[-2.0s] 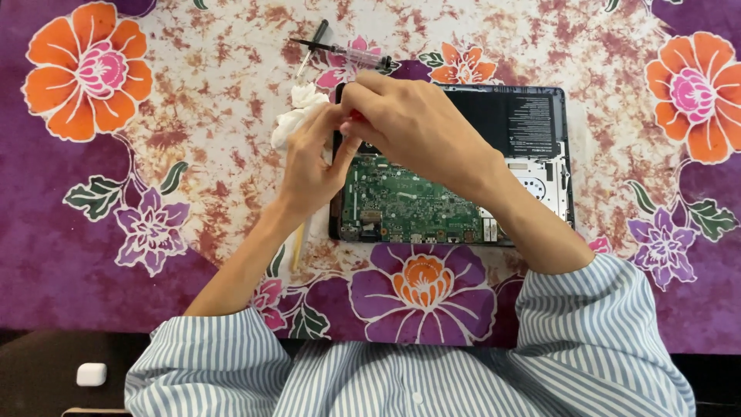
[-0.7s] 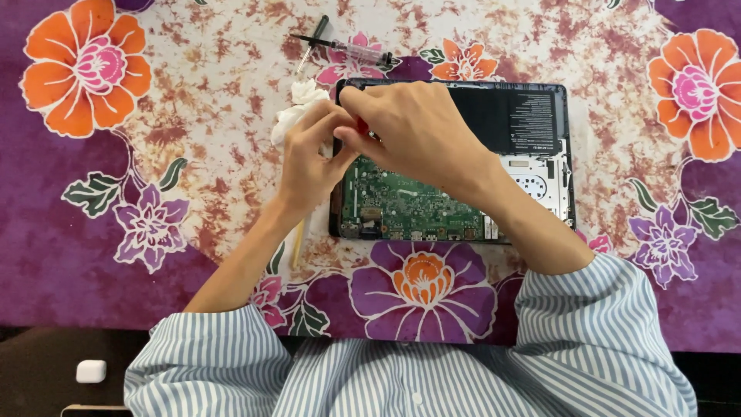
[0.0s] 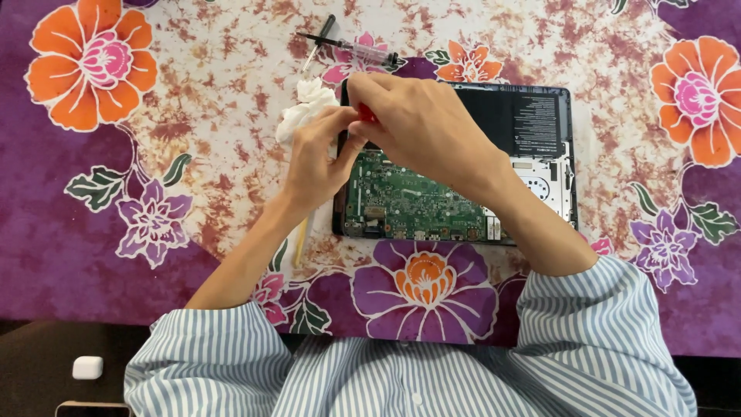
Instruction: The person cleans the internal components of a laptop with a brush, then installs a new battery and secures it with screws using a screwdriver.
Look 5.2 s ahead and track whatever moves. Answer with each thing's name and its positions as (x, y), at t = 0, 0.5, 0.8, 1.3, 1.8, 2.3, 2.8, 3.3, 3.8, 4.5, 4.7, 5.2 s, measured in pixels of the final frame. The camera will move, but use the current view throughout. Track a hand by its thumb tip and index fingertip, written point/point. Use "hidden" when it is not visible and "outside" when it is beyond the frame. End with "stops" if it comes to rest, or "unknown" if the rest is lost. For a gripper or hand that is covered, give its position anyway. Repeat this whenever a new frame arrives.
red-handled screwdriver: (366, 114) (374, 109) (369, 112) (372, 117) (361, 113) (368, 114) (379, 116) (433, 60) (429, 134) (424, 151) stops
left hand: (368, 129)/(367, 124) (370, 128)/(365, 118) (371, 125)/(365, 120) (372, 129)/(363, 123) (364, 121)/(363, 114) (369, 129)/(366, 104) (375, 132)/(369, 126) (362, 120)/(373, 111) (376, 145)/(392, 152) (381, 151)/(395, 153) stops
right hand: (354, 124)/(373, 108) (353, 120)/(383, 106) (358, 115)/(380, 109) (348, 122)/(381, 114) (357, 118)/(353, 101) (355, 121)/(373, 109) (358, 130)/(385, 111) (429, 64)/(450, 50) (425, 150)/(425, 137) (423, 153)/(424, 148) stops

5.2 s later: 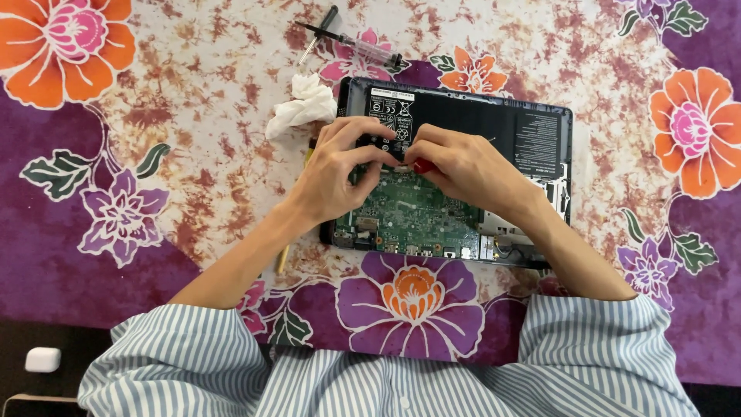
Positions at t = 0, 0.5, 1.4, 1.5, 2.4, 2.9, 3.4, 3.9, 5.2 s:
red-handled screwdriver: (421, 166) (419, 166) (414, 164) (414, 162) (417, 161) (495, 113) (539, 118) (547, 121) (557, 115)
left hand: (379, 161)/(394, 168) (386, 166)/(395, 165) (388, 164)/(393, 167) (388, 165)/(393, 168) (385, 161)/(394, 165) (422, 131)/(435, 127) (501, 158)/(499, 143) (525, 149)/(510, 140) (487, 103)/(480, 108)
right hand: (422, 166)/(418, 164) (410, 176)/(412, 164) (410, 173)/(411, 162) (409, 173)/(411, 162) (408, 174)/(413, 161) (512, 81)/(471, 89) (538, 86)/(544, 111) (546, 81)/(561, 114) (547, 105)/(583, 125)

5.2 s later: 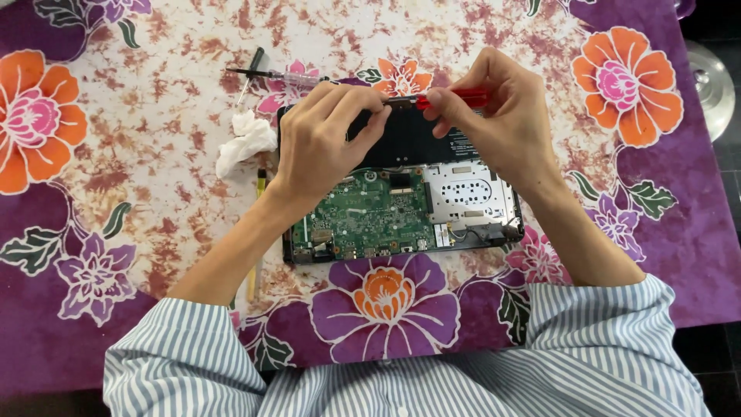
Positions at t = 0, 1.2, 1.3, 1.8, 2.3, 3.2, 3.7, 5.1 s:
left hand: (382, 103)/(376, 110) (404, 113)/(399, 108) (402, 113)/(398, 95) (391, 106)/(380, 83) (375, 92)/(382, 88) (400, 118)/(394, 111) (402, 126)/(397, 126) (389, 118)/(393, 109)
right hand: (429, 95)/(464, 104) (433, 96)/(466, 104) (433, 100)/(466, 104) (430, 110)/(453, 108) (429, 108)/(448, 105) (429, 117)/(448, 109) (435, 123)/(447, 115) (434, 120)/(451, 116)

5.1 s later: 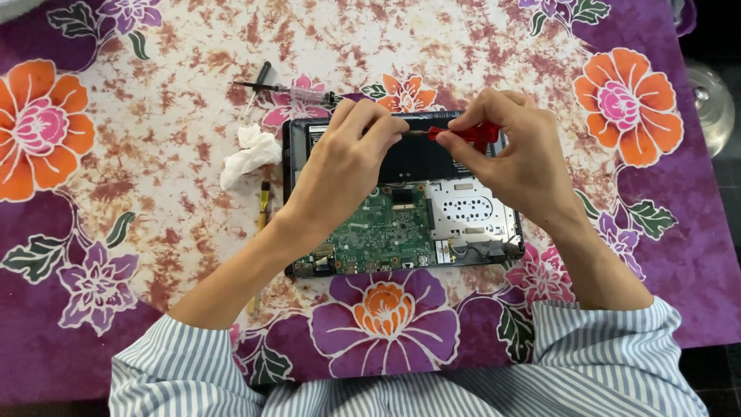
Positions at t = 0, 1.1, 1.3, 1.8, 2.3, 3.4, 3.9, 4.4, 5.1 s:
red-handled screwdriver: (449, 133) (456, 125) (457, 124) (460, 119) (468, 116) (467, 121) (465, 126) (533, 132) (530, 144)
left hand: (395, 136)/(400, 127) (389, 125)/(406, 124) (391, 124)/(406, 123) (393, 126)/(406, 121) (394, 130)/(408, 115) (395, 127)/(406, 114) (399, 131)/(408, 117) (439, 181)/(457, 169) (478, 198)/(486, 163)
right hand: (440, 139)/(457, 136) (450, 128)/(457, 117) (452, 124)/(456, 114) (456, 118)/(461, 111) (463, 114)/(470, 109) (461, 123)/(467, 118) (453, 130)/(465, 127) (512, 144)/(521, 134) (532, 139)/(532, 141)

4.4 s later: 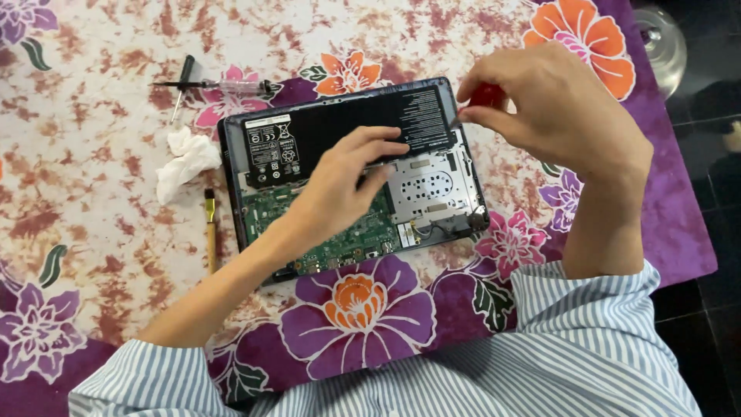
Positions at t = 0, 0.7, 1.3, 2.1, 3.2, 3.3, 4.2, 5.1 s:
red-handled screwdriver: (477, 102) (480, 114) (482, 113) (480, 113) (478, 119) (479, 121) (484, 120) (483, 106)
left hand: (390, 167)/(407, 151) (439, 176)/(442, 139) (440, 176)/(443, 141) (440, 179)/(444, 141) (440, 179)/(445, 141) (440, 178)/(444, 142) (452, 136)/(458, 137) (484, 129)/(487, 116)
right hand: (458, 118)/(466, 105) (481, 109)/(482, 110) (488, 101)/(487, 108) (486, 99)/(486, 110) (474, 106)/(490, 117) (469, 110)/(493, 121) (478, 112)/(496, 120) (489, 106)/(482, 88)

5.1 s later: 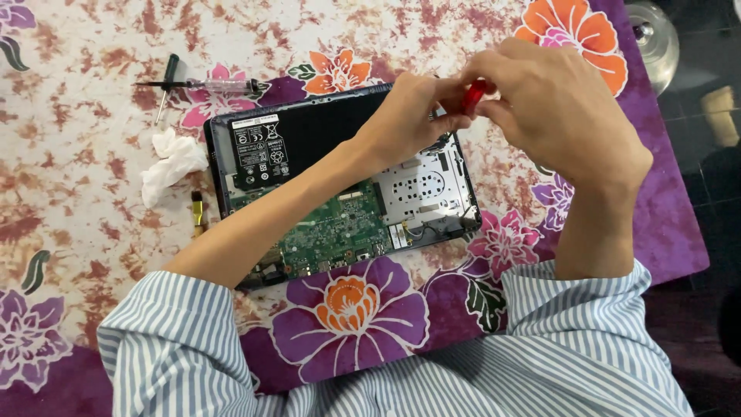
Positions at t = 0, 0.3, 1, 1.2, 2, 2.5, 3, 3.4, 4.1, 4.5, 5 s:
left hand: (473, 126)/(476, 112) (488, 117)/(482, 106) (490, 131)/(485, 102) (485, 128)/(474, 109) (489, 119)/(492, 56) (490, 122)/(497, 48) (488, 131)/(503, 51) (471, 115)/(490, 56) (486, 122)/(496, 37) (489, 130)/(495, 45) (487, 115)/(489, 45)
right hand: (476, 103)/(469, 84) (469, 91)/(510, 98) (472, 92)/(511, 94) (457, 82)/(512, 113) (461, 72)/(524, 106) (470, 85)/(515, 95) (466, 87)/(513, 100) (476, 93)/(480, 89) (481, 87)/(515, 97) (490, 90)/(511, 91) (467, 102)/(489, 67)

